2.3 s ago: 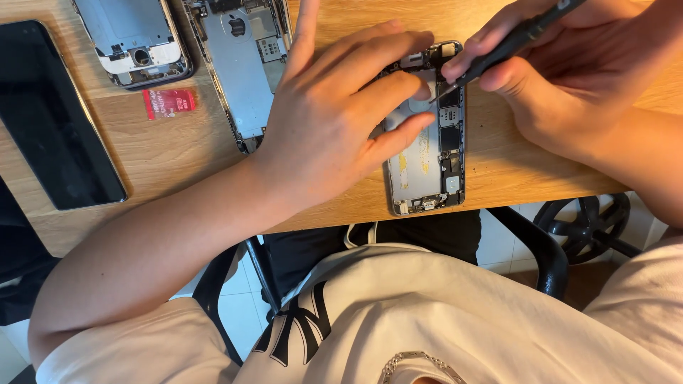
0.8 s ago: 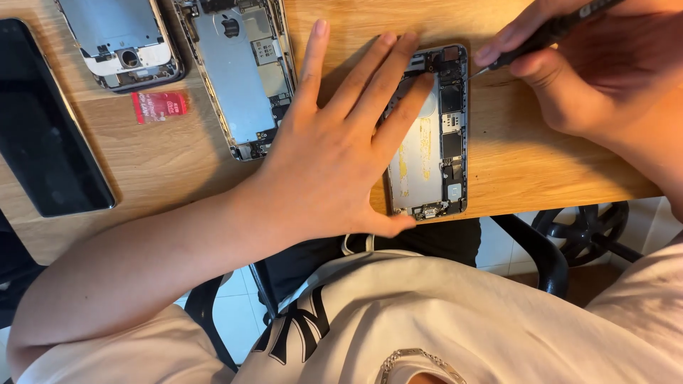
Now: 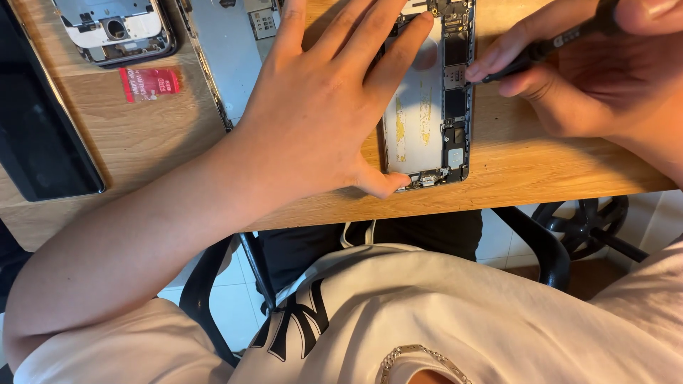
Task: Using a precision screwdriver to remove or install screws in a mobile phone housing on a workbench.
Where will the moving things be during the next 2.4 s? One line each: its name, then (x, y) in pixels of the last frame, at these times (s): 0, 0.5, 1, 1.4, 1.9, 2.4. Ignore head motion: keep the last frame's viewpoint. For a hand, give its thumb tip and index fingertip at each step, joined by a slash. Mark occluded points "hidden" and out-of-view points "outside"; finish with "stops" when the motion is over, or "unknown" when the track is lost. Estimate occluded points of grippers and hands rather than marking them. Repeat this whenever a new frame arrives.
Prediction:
black precision screwdriver: (539, 51) (563, 83) (579, 118) (581, 114) (576, 97) (572, 77)
open phone housing with yellow adhesive marks: (428, 96) (441, 105) (447, 105) (449, 105) (445, 105) (443, 106)
left hand: (405, 180)/(421, 15) (414, 187)/(439, 21) (407, 195)/(447, 17) (414, 209)/(446, 27) (421, 192)/(437, 33) (421, 191)/(433, 33)
right hand: (497, 76)/(512, 55) (527, 91)/(640, 80) (560, 134)/(601, 148) (578, 124)/(615, 132) (533, 115)/(651, 106) (566, 92)/(644, 80)

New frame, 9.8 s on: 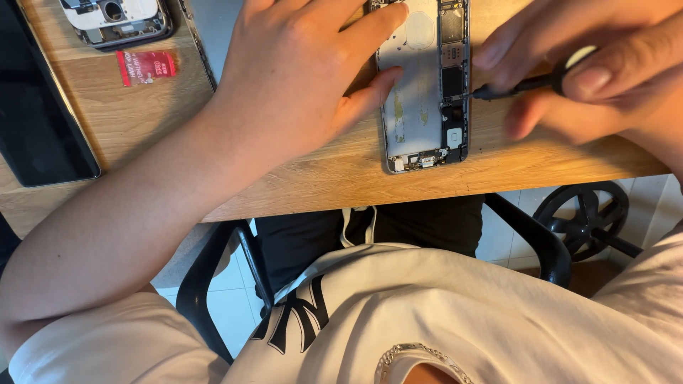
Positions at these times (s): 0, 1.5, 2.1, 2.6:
black precision screwdriver: (534, 82) (524, 40) (515, 28) (511, 86)
left hand: (394, 64)/(397, 13) (393, 66)/(392, 16) (432, 78)/(419, 80) (388, 61)/(389, 41)
right hand: (522, 131)/(576, 82) (509, 66)/(512, 39) (494, 27)/(490, 29) (480, 121)/(528, 73)

